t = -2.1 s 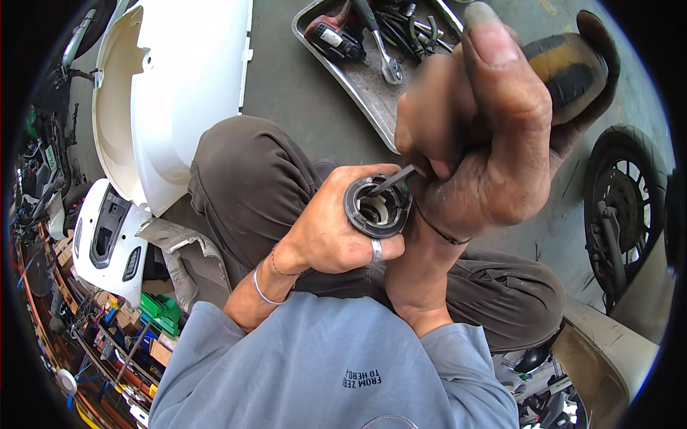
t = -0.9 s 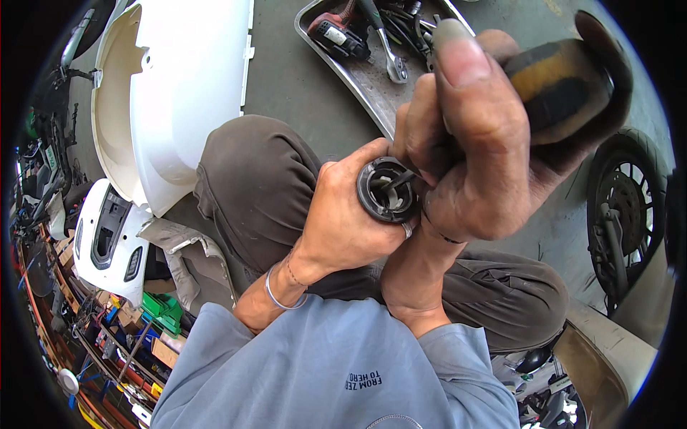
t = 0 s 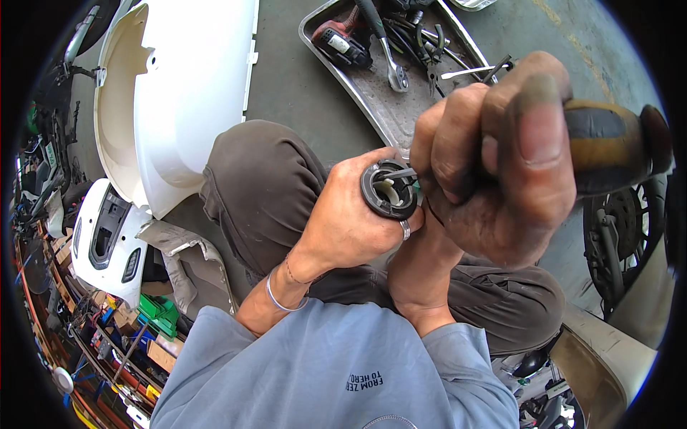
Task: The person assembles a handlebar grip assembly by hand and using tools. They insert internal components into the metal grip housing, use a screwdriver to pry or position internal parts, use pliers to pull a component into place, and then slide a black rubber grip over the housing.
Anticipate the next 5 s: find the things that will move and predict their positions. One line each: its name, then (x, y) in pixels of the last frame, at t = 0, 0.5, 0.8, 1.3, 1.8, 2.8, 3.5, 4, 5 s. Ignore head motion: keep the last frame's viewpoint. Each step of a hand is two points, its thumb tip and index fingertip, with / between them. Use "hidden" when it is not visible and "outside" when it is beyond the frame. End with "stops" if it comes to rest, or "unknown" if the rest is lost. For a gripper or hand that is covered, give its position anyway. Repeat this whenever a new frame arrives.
cylindrical metal grip housing: (391, 189) (389, 187) (398, 186) (396, 204) (384, 210) (404, 207) (399, 203) (396, 196) (391, 213)
yellow-handled flathead screwdriver: (585, 148) (536, 127) (552, 124) (586, 136) (573, 175) (574, 249) (535, 223) (565, 209) (594, 195)
left hand: (419, 214)/(410, 189) (422, 199)/(417, 169) (423, 204)/(414, 171) (419, 238)/(426, 191) (414, 242)/(416, 208) (429, 217)/(412, 187) (438, 203)/(405, 188) (427, 198)/(400, 184) (430, 234)/(408, 216)
right hand: (561, 136)/(525, 143) (454, 89)/(502, 20) (486, 82)/(552, 41) (571, 104)/(510, 75) (498, 154)/(500, 81) (627, 248)/(592, 217) (564, 188)/(584, 131) (570, 165)/(562, 133) (587, 143)/(610, 111)

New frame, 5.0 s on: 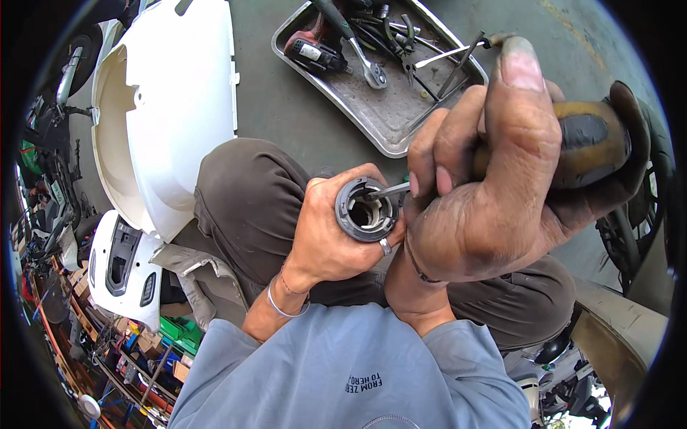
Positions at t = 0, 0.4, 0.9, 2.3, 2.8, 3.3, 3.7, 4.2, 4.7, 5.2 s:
cylindrical metal grip housing: (366, 209) (359, 202) (370, 200) (351, 229) (326, 228) (332, 222) (337, 217) (329, 229) (335, 232) (333, 238)
yellow-handled flathead screwdriver: (564, 147) (541, 153) (567, 158) (531, 239) (458, 289) (446, 284) (520, 303) (566, 324) (507, 307) (502, 303)
left hand: (409, 225)/(384, 209) (393, 218)/(375, 197) (401, 223)/(383, 195) (382, 254)/(374, 218) (380, 247)/(351, 219) (374, 243)/(348, 220) (371, 238)/(351, 205) (369, 271)/(370, 229) (372, 274)/(358, 241) (374, 275)/(358, 244)
right hand: (533, 84)/(561, 43) (513, 92)/(590, 79) (558, 87)/(597, 98) (649, 308)/(636, 204) (592, 360)/(643, 292) (518, 289)/(574, 204) (465, 266)/(569, 189) (464, 307)/(617, 225) (553, 287)/(629, 126) (583, 301)/(639, 196)

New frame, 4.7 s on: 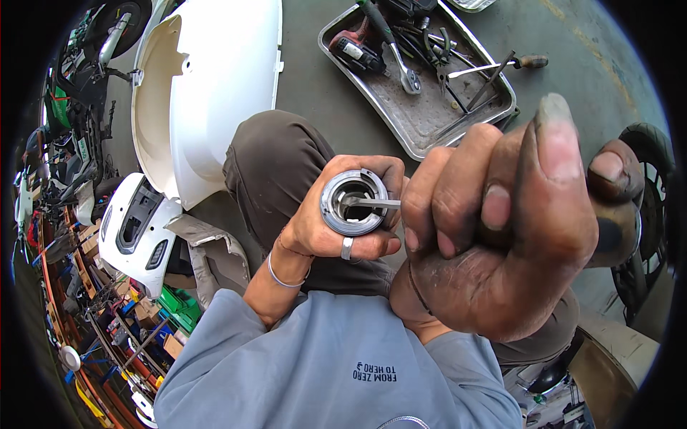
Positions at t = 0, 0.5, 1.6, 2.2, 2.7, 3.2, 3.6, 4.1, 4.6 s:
cylindrical metal grip housing: (354, 203) (351, 208) (339, 187) (341, 200) (367, 223) (372, 199) (369, 178) (370, 177) (315, 146)
yellow-handled flathead screwdriver: (505, 218) (499, 208) (453, 226) (461, 245) (528, 273) (472, 248) (516, 195) (534, 191) (459, 149)
left hand: (382, 248)/(374, 215) (384, 249)/(374, 218) (379, 226)/(362, 196) (387, 227)/(369, 198) (406, 236)/(383, 221) (407, 218)/(388, 186) (407, 181)/(378, 163) (420, 181)/(387, 153) (373, 162)/(347, 118)
right hand: (545, 196)/(579, 56) (575, 200)/(601, 103) (494, 369)/(597, 247) (521, 351)/(593, 262) (614, 345)/(632, 316) (579, 357)/(609, 321) (646, 231)/(625, 164) (650, 211)/(615, 194) (491, 128)/(480, 131)

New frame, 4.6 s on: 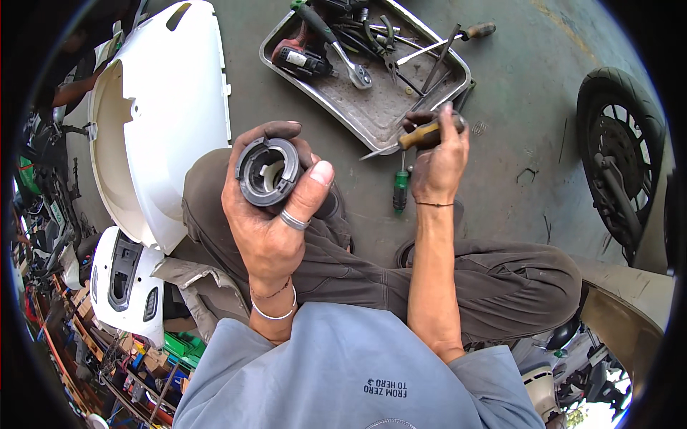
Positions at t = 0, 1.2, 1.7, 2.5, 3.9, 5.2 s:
cylindrical metal grip housing: (268, 172) (289, 189) (248, 194) (276, 190) (328, 213) (307, 188)
yellow-handled flathead screwdriver: (416, 136) (356, 184) stops
green and black needle-nose pliers: (388, 51) (388, 51) (388, 51) (379, 45) (374, 274) (352, 250)
left hand: (331, 174)/(295, 134) (343, 180)/(302, 154) (298, 191)/(255, 150) (321, 204)/(298, 158) (371, 233)/(360, 191) (367, 180)/(326, 160)
right hand: (446, 106)/(436, 111) (379, 178)/(395, 167) (420, 108)/(435, 102) (398, 52)/(381, 35) (368, 298)/(360, 287) (352, 274)/(350, 278)

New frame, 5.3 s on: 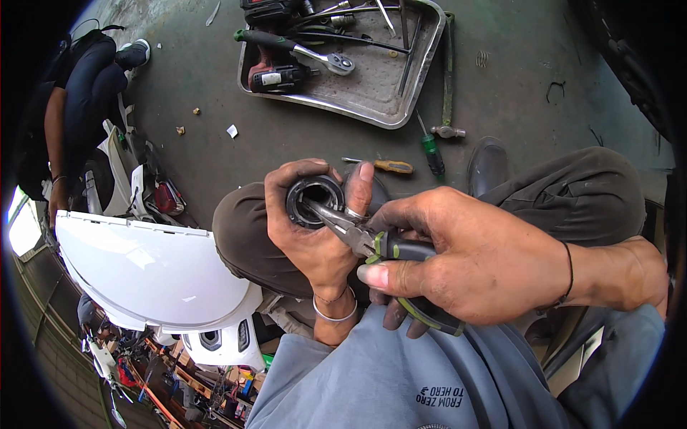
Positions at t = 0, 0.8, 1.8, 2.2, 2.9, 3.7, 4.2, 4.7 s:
cylindrical metal grip housing: (315, 201) (315, 203) (308, 207) (297, 199) (309, 185) (328, 196) (358, 204) (369, 207)
green and black needle-nose pliers: (376, 246) (411, 236) (381, 238) (356, 233) (372, 229) (424, 214) (436, 210) (430, 205)
left hand: (368, 171)/(317, 166) (387, 191)/(326, 164) (363, 181)/(316, 174) (343, 168)/(299, 168) (354, 154)/(308, 153) (374, 188)/(331, 168) (397, 191)/(362, 175) (402, 209)/(383, 184)
right hand: (365, 281)/(381, 277) (391, 282)/(406, 271) (371, 278)/(377, 253) (352, 268)/(363, 242) (371, 280)/(383, 249) (406, 256)/(419, 211) (451, 242)/(442, 207) (456, 236)/(453, 216)

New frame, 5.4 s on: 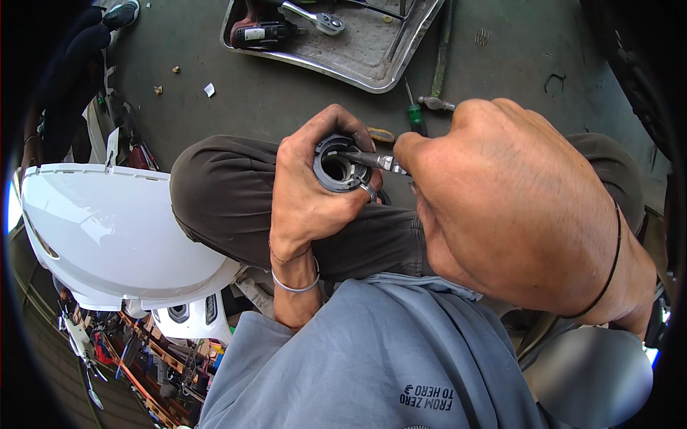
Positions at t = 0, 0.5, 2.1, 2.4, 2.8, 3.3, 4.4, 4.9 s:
cylindrical metal grip housing: (342, 163) (354, 164) (366, 170) (333, 185) (324, 201) (293, 180) (380, 252) (394, 228)
green and black needle-nose pliers: (399, 165) (407, 173) (423, 165) (468, 165) outside hidden (495, 90) (495, 90)
green-handled screwdriver: (414, 113) (414, 113) (414, 113) (414, 113) (414, 113) (414, 113) (405, 126) (435, 63)
left hand: (373, 177)/(361, 146) (387, 177)/(375, 144) (391, 184)/(381, 149) (388, 198)/(361, 155) (403, 204)/(345, 160) (377, 195)/(293, 125) (419, 298)/(398, 230) (427, 251)/(410, 213)
right hand: (440, 193)/(431, 163) (475, 220)/(460, 182) (459, 191)/(476, 178) (481, 213)/(482, 155) (554, 63)/outside unknown

